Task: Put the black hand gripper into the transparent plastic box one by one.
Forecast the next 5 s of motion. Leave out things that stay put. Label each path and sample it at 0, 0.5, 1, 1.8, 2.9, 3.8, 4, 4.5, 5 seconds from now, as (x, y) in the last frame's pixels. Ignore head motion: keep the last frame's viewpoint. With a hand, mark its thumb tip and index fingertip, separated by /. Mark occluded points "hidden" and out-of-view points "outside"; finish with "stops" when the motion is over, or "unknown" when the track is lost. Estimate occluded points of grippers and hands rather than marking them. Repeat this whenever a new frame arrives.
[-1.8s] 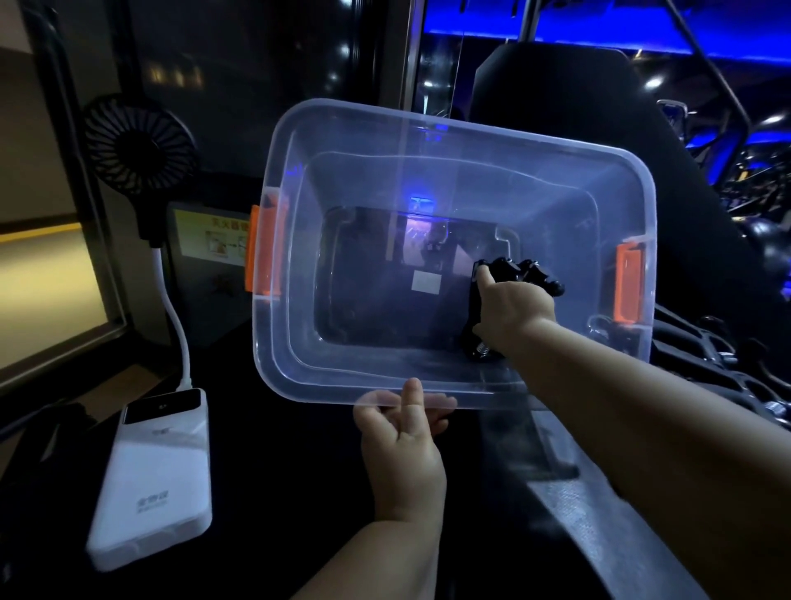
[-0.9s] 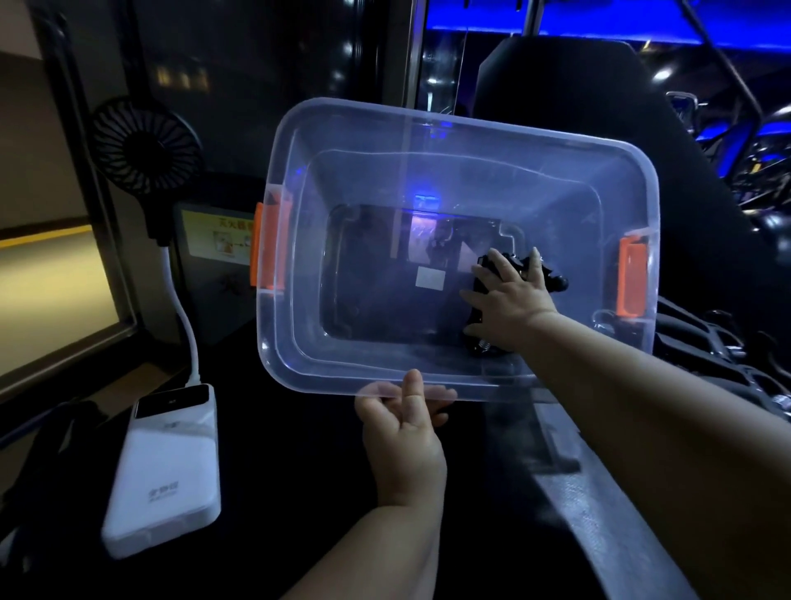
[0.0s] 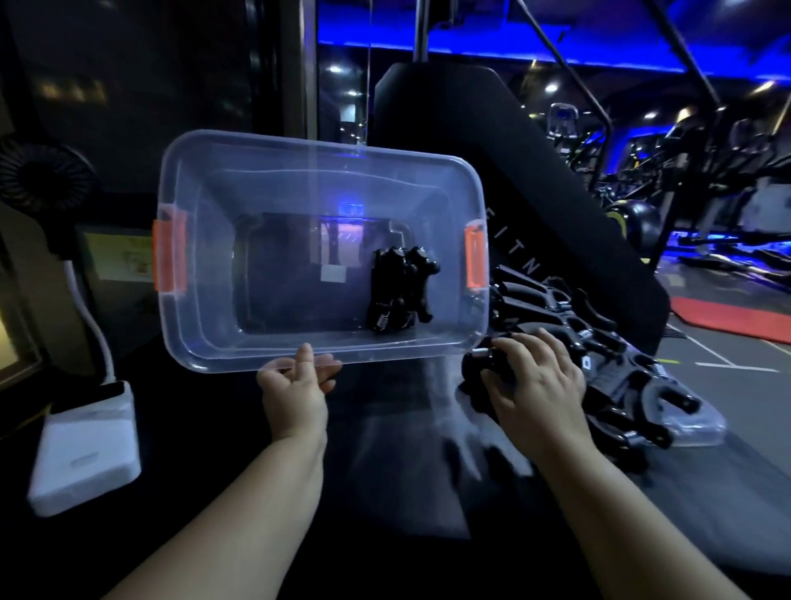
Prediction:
black hand gripper: (608, 423) (608, 423) (630, 401) (589, 381) (463, 379) (456, 373) (441, 381) (404, 277) (367, 291)
right hand: (489, 371)/(493, 343) (582, 406)/(623, 382) (581, 405)/(629, 397) (549, 417)/(579, 422) (425, 429)/(480, 343) (448, 376)/(492, 346) (447, 361)/(480, 355) (418, 269)/(427, 222) (367, 285)/(366, 248)

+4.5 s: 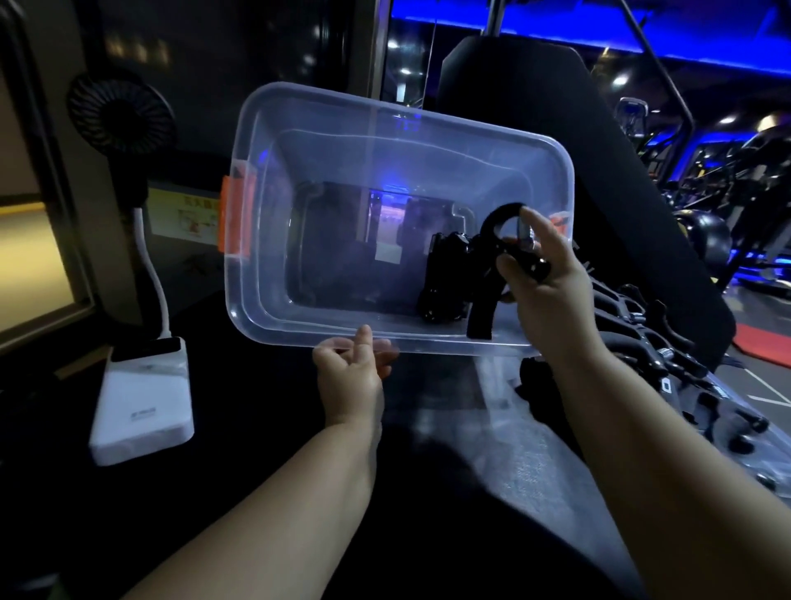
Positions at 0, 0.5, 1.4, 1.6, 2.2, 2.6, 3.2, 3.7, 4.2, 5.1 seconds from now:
black hand gripper: (497, 264) (432, 277) (427, 277) (425, 276) (421, 277) (419, 278) (424, 279) stops
right hand: (500, 257)/(521, 205) (426, 269)/(429, 230) (422, 273)/(426, 242) (419, 270)/(426, 242) (403, 288)/(424, 244) (399, 284)/(428, 224) (406, 288)/(429, 224) (407, 286)/(428, 220) (402, 262)/(435, 215) (568, 378)/(592, 361)

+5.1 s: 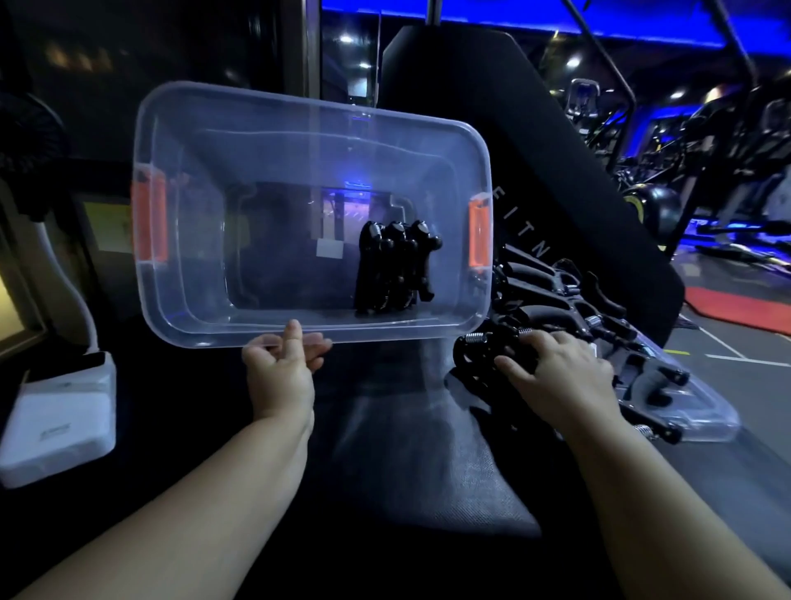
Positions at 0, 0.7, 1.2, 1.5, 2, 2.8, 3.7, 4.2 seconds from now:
black hand gripper: (492, 369) (494, 369) (479, 379) (463, 405) (454, 406) (430, 392) (428, 382) (413, 354)
right hand: (498, 352)/(523, 334) (499, 360)/(513, 347) (483, 374)/(496, 371) (467, 400)/(467, 384) (426, 359)/(464, 370) (403, 368)/(440, 365) (426, 404)/(437, 318) (408, 386)/(396, 309)

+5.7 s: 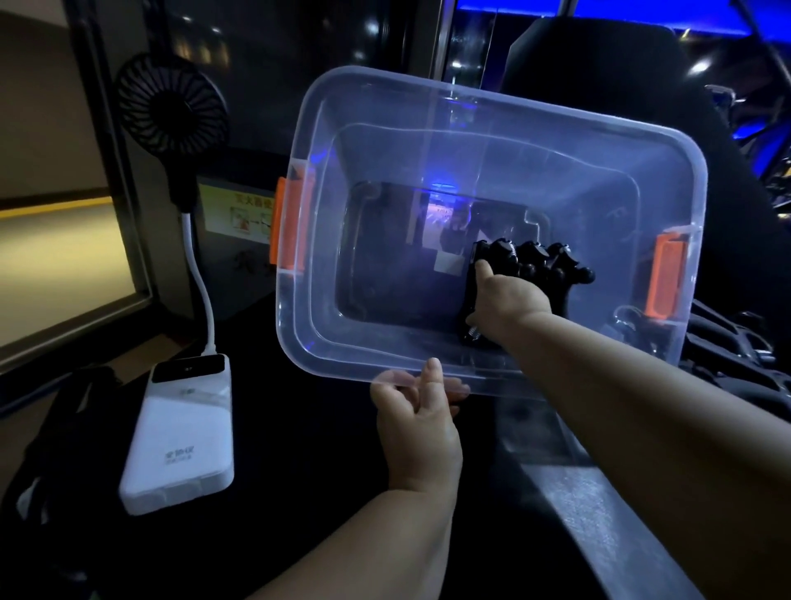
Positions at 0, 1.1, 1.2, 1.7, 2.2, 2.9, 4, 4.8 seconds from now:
black hand gripper: (771, 412) (771, 412) (771, 412) (771, 412) (771, 412) (771, 412) outside (763, 409)
right hand: (481, 305)/(483, 259) (459, 319)/(453, 303) (457, 323)/(452, 299) (509, 323)/(509, 296) (671, 408)/(686, 379) (697, 386)/(708, 372) (692, 400)/(708, 419) (724, 443)/outside

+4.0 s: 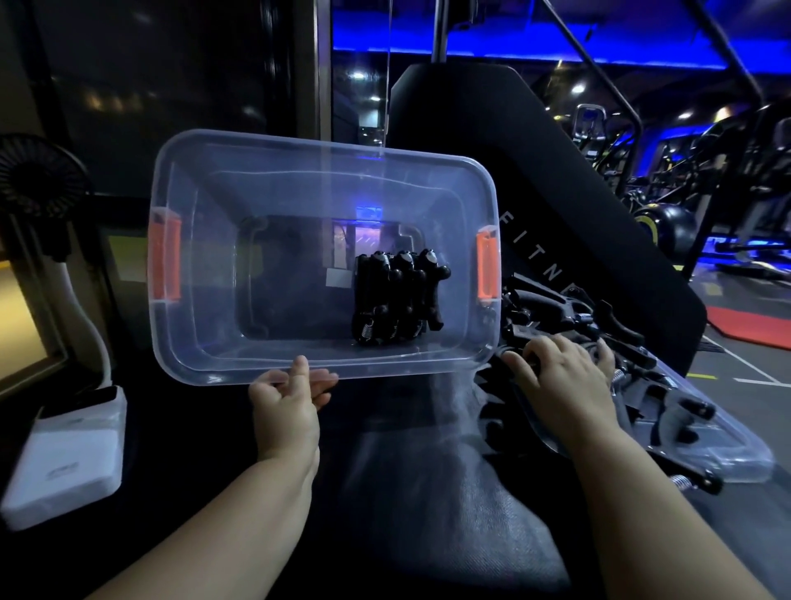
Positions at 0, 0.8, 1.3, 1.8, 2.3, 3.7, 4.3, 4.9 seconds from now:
black hand gripper: (569, 346) (565, 352) (556, 348) (563, 338) (504, 389) (455, 372) (440, 342) (355, 297)
left hand: (294, 355)/(292, 362) (294, 355)/(290, 364) (293, 356)/(290, 360) (295, 354)/(297, 362) (295, 355)/(292, 360) (302, 358)/(251, 376) (287, 361)/(256, 374) (274, 365)/(256, 376)
right hand: (507, 353)/(525, 366) (540, 383)/(599, 343) (555, 363)/(563, 335) (575, 327)/(606, 303) (492, 351)/(522, 321) (434, 366)/(458, 326) (439, 348)/(451, 266) (357, 298)/(362, 236)

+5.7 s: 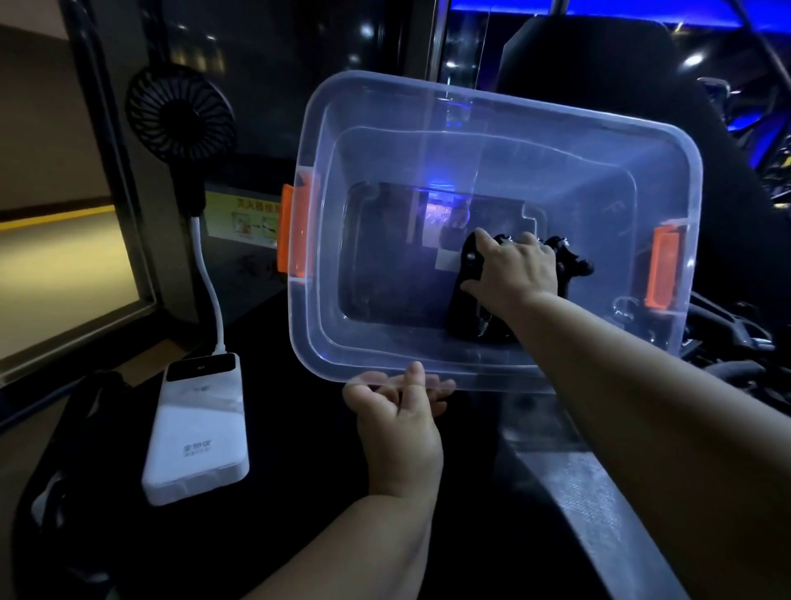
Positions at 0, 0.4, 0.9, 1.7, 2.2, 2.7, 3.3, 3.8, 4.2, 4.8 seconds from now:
right hand: (461, 278)/(482, 240) (466, 277)/(483, 237) (458, 289)/(472, 230) (467, 289)/(480, 228) (471, 303)/(484, 247) (648, 362)/(670, 332) outside outside outside (789, 500)/outside

